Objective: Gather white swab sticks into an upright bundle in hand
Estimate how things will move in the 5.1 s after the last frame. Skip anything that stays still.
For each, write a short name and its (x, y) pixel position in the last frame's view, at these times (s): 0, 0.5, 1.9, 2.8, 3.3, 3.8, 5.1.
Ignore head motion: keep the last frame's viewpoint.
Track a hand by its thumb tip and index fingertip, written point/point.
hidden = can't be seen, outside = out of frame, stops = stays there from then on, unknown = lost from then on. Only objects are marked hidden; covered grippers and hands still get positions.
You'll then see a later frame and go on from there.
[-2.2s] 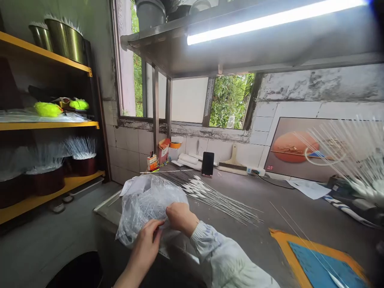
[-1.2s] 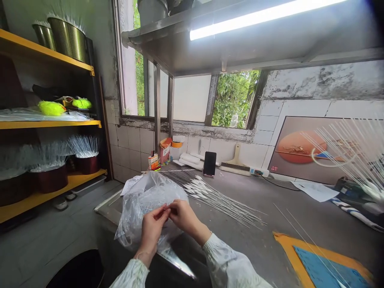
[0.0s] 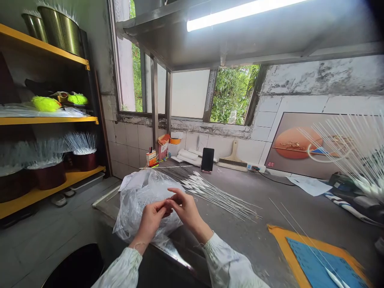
small bunch of clear thin tubes: (166, 202) (167, 200) (213, 222) (225, 230) hidden hidden hidden
left hand: (171, 203)/(174, 202) (170, 202)/(171, 198) (211, 219)/(211, 212) (228, 229)/(225, 226) (227, 237)/(228, 225) (229, 239)/(231, 239) (229, 233)/(225, 229)
right hand: (167, 201)/(166, 191) (169, 203)/(168, 189) (222, 237)/(225, 234) (224, 233)/(221, 233) (227, 233)/(220, 225) (228, 223)/(224, 230) (232, 213)/(229, 213)

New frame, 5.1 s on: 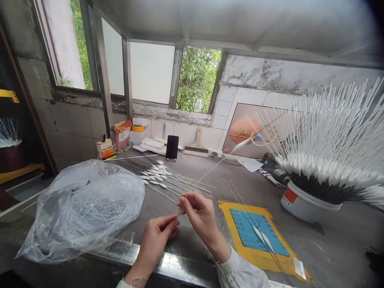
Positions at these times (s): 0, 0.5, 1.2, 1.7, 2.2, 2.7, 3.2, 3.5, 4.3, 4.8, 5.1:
bundle of white swab sticks: (242, 145) (232, 146) (196, 159) (174, 151) (187, 152) (184, 152) (176, 153) (175, 150) (185, 151) (179, 151) (183, 151)
right hand: (183, 199)/(181, 200) (179, 204)/(177, 206) (174, 197)/(178, 203) (182, 193)/(179, 195) (183, 196)/(181, 197) (177, 197)/(174, 194) (168, 191)/(170, 191) (183, 185)/(179, 182) (184, 195)/(181, 196) (179, 195)/(176, 196) (176, 199)/(172, 203)

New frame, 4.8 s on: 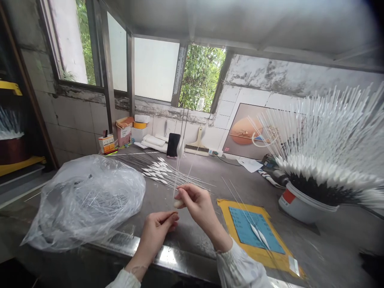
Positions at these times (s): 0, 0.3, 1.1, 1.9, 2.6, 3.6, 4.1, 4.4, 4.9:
bundle of white swab sticks: (181, 148) (185, 149) (180, 148) (187, 149) (186, 148) (185, 147) (189, 150) (187, 148) (182, 148)
right hand: (180, 191)/(177, 192) (177, 195)/(173, 199) (183, 190)/(181, 193) (184, 189)/(182, 191) (171, 184)/(174, 191) (184, 192)/(181, 192) (178, 195)/(174, 199) (175, 185)/(178, 190) (186, 182)/(184, 184)

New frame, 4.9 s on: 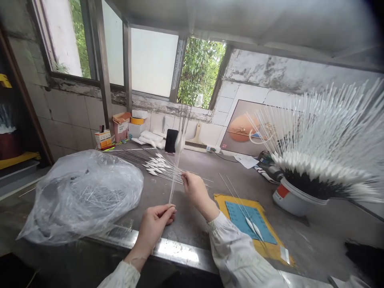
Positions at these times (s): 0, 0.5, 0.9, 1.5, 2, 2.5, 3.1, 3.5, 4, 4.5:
right hand: (184, 178)/(182, 179) (180, 186)/(177, 188) (182, 186)/(179, 188) (176, 187)/(173, 197) (182, 180)/(179, 175) (184, 184)/(181, 184) (173, 188)/(172, 196) (179, 177)/(179, 179) (183, 185)/(180, 186) (181, 186)/(180, 187)

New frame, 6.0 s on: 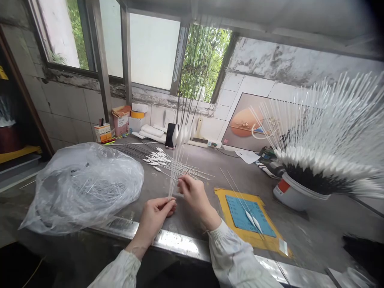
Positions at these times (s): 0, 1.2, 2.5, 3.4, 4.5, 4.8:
bundle of white swab sticks: (181, 135) (181, 134) (179, 134) (172, 136) (178, 134) (178, 134)
right hand: (182, 178)/(179, 181) (182, 180)/(184, 186) (186, 178)/(183, 179) (176, 181)/(171, 188) (182, 181)/(180, 183) (184, 179)/(182, 180)

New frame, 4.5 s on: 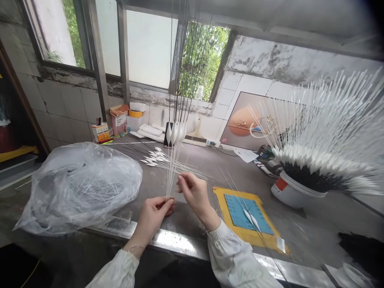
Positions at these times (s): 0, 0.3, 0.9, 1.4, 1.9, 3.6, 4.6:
right hand: (180, 179)/(178, 181) (182, 177)/(180, 179) (179, 178)/(177, 179) (176, 167)/(173, 176) (181, 164)/(180, 166) (170, 175)/(172, 175) (180, 176)/(179, 177)

